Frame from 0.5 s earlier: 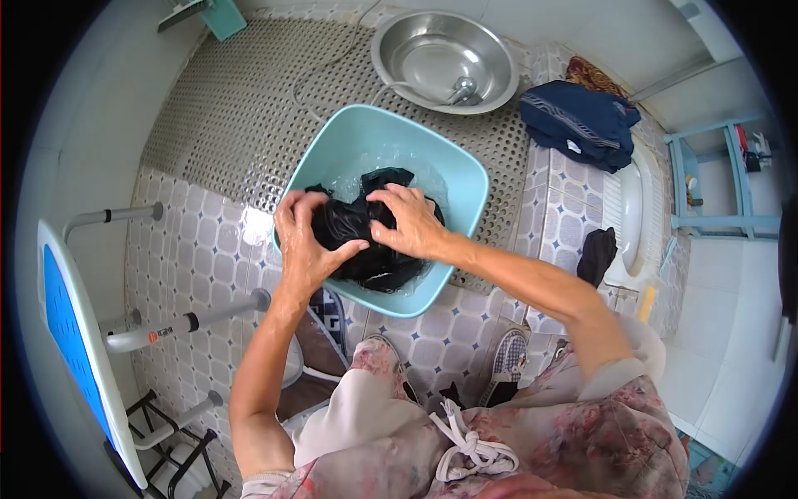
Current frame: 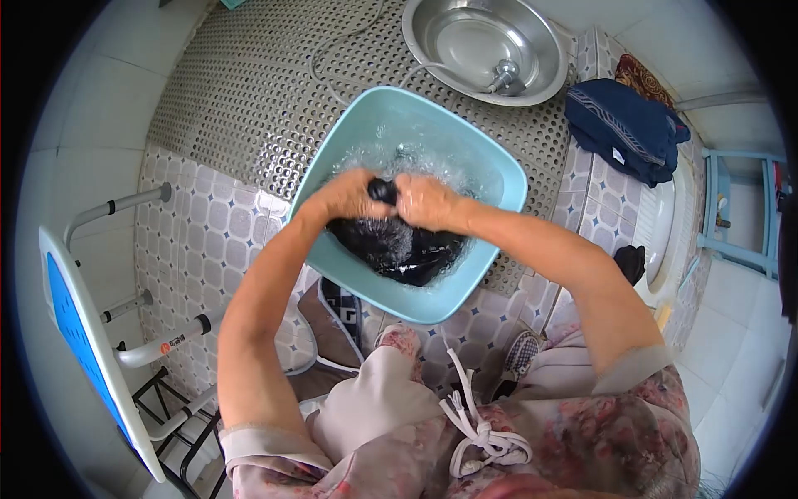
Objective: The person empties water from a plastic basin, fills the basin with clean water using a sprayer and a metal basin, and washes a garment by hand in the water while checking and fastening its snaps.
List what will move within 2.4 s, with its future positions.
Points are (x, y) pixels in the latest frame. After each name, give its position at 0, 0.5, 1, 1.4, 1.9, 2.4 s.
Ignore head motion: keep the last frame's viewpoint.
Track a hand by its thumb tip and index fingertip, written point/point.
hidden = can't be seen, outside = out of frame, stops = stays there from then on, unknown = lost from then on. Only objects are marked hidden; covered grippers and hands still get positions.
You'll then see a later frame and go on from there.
black wet garment: (397, 237) (397, 211) (419, 216) (418, 224) stops
left hand: (390, 219)/(385, 188) (378, 150)/(368, 155) (426, 258)/(441, 232) (425, 277)/(425, 227) (395, 226)/(378, 169) (375, 231)/(371, 176)
right hand: (402, 199)/(404, 191) (409, 132)/(402, 142) (395, 161)/(395, 151) (402, 208)/(386, 171) (402, 195)/(395, 184) (402, 145)/(425, 144)

